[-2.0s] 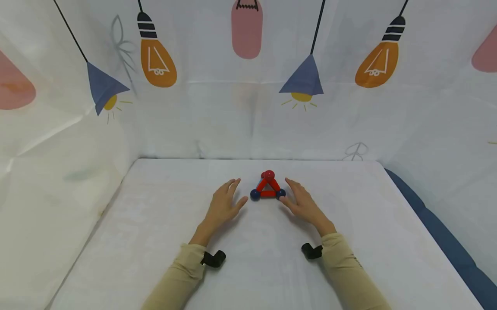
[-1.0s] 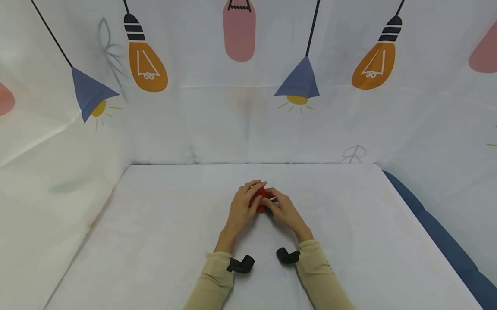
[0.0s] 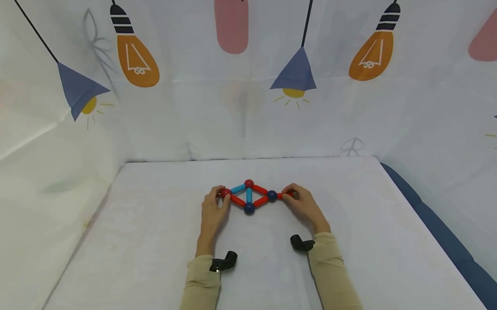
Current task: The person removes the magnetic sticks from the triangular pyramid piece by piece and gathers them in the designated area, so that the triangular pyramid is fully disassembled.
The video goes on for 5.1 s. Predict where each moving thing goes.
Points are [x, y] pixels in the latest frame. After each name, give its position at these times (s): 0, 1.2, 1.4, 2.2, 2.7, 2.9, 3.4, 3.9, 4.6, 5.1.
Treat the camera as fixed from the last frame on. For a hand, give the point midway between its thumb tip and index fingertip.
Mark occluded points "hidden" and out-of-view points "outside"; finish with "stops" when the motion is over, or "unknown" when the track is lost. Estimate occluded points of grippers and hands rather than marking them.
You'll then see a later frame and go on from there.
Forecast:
red magnetic ball: [226, 194] [228, 195] [228, 196] [211, 190] stops
red magnetic ball: [249, 183] [252, 181] [253, 181] [259, 182] [262, 180] [262, 180] [262, 180] [264, 179] [268, 186] [269, 187]
dark blue magnetic ball: [249, 208] [252, 206] [251, 201] [264, 203] [262, 203] [262, 202] [261, 202] [262, 202] [268, 210] [269, 213]
dark blue magnetic ball: [272, 196] [278, 194] [276, 195] [284, 190] [286, 189] [286, 189] [286, 189] [287, 191] hidden hidden
red magnetic stick: [238, 201] [239, 201] [239, 200] [249, 203] [248, 201] [248, 201] [248, 201] [243, 207] [212, 204] [211, 203]
red magnetic stick: [260, 189] hidden hidden [267, 184] [270, 183] [270, 183] [270, 183] [273, 184] [276, 190] [275, 193]
red magnetic stick: [283, 196] [288, 197] [288, 198] [296, 192] [297, 193] [297, 193] [297, 193] [299, 195] [305, 201] [309, 203]
light blue magnetic stick: [238, 189] [241, 185] [241, 184] [248, 185] [249, 182] [249, 182] [249, 182] [252, 182] [256, 188] [256, 189]
light blue magnetic stick: [249, 195] hidden hidden [260, 191] [262, 189] [262, 189] [262, 189] [263, 189] [268, 196] [269, 200]
left hand: [227, 193] [228, 194] [228, 194] [211, 189] [209, 186] [226, 188] [254, 203] [247, 208] [217, 207] [213, 203]
right hand: [284, 196] [239, 186] [239, 200] [255, 205] [260, 206] [260, 204] [259, 203] [261, 203] [269, 211] [272, 198]

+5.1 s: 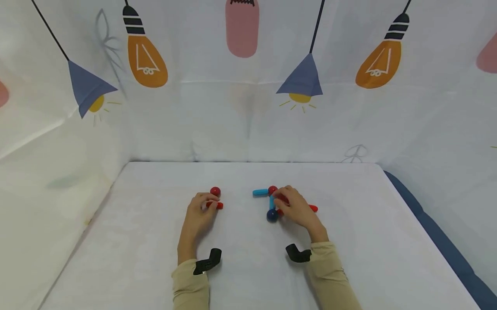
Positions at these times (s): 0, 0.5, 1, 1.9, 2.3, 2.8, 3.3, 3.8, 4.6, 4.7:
red magnetic ball: [273, 190] [269, 195] [267, 201] [268, 200] [268, 201] [261, 204] [257, 207] [250, 207] [246, 202] [244, 198]
dark blue magnetic ball: [272, 216] [269, 222] [271, 229] [270, 228] [270, 228] [270, 231] [267, 234] [270, 229] hidden hidden
red magnetic stick: [279, 197] [278, 201] [276, 204] [279, 204] [279, 204] [273, 206] [267, 207] [276, 204] [280, 205] [280, 205]
red magnetic stick: [312, 208] [310, 211] [309, 214] [312, 215] [313, 215] [305, 209] [299, 208] [307, 210] [302, 208] [303, 208]
light blue magnetic stick: [260, 192] [257, 198] [256, 206] [213, 210] stops
light blue magnetic stick: [272, 203] [269, 208] [269, 215] [269, 214] [270, 214] [265, 217] [261, 220] [260, 218] [257, 216] [257, 215]
left hand: [216, 204] [252, 199] [258, 207] [214, 210] [213, 210] [243, 200] [259, 208] [253, 208] [248, 201] [247, 198]
right hand: [275, 202] [273, 200] [271, 202] [275, 205] [276, 206] [269, 209] [264, 211] [271, 205] [255, 219] [255, 218]

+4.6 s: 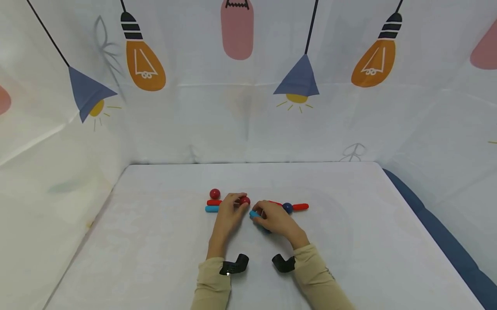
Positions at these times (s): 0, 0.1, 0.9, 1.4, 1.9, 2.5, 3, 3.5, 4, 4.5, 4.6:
red magnetic ball: [245, 201] [243, 198] [227, 193] stops
dark blue magnetic ball: hidden hidden [266, 217] [265, 211] [264, 212] [265, 211] [265, 210] [265, 215] [264, 214] [257, 214] [255, 214]
light blue magnetic stick: [256, 215] [256, 214] [255, 216] [252, 211] [249, 215] [241, 219] [216, 220] stops
left hand: [247, 201] [245, 198] [231, 192] [255, 212] [253, 217] [243, 219] [215, 219] [210, 215] [208, 209] [256, 213] [257, 216]
right hand: [254, 218] [254, 217] [258, 223] [258, 215] [258, 217] [258, 217] [258, 217] [273, 211] [271, 214] [264, 215] [262, 216]

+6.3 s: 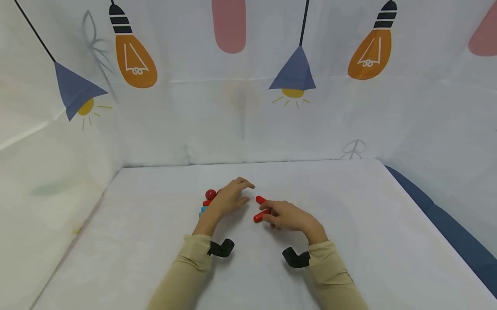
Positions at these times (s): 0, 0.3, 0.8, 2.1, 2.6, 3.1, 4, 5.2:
dark blue magnetic ball: hidden [274, 205] [270, 207] [269, 207] [269, 207] [270, 208] [266, 211] [265, 215]
red magnetic stick: [262, 201] [261, 204] [259, 211] [235, 215] [210, 216] stops
red magnetic stick: [293, 208] [289, 206] [273, 195] [255, 205] [255, 206] [255, 207] [252, 216] [212, 223]
red magnetic stick: [261, 216] [262, 220] [282, 221] hidden hidden hidden hidden [278, 212]
left hand: [252, 196] [263, 207] [260, 216] [235, 219] [209, 218] [209, 217] [255, 219] [214, 225]
right hand: [263, 218] [262, 225] [275, 217] [264, 211] [265, 212] [265, 213] [259, 218] [272, 215]

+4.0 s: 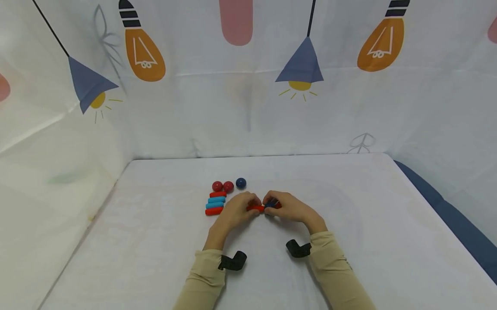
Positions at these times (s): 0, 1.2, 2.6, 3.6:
dark blue magnetic ball: [271, 204] [270, 208] [256, 192] [250, 180]
red magnetic stick: [257, 208] [218, 215] [213, 217] [213, 217]
red magnetic stick: hidden [283, 205] [271, 214] [272, 211]
left hand: [260, 212] [220, 217] [262, 192] [268, 200]
right hand: [265, 211] [278, 208] [268, 217] [279, 215]

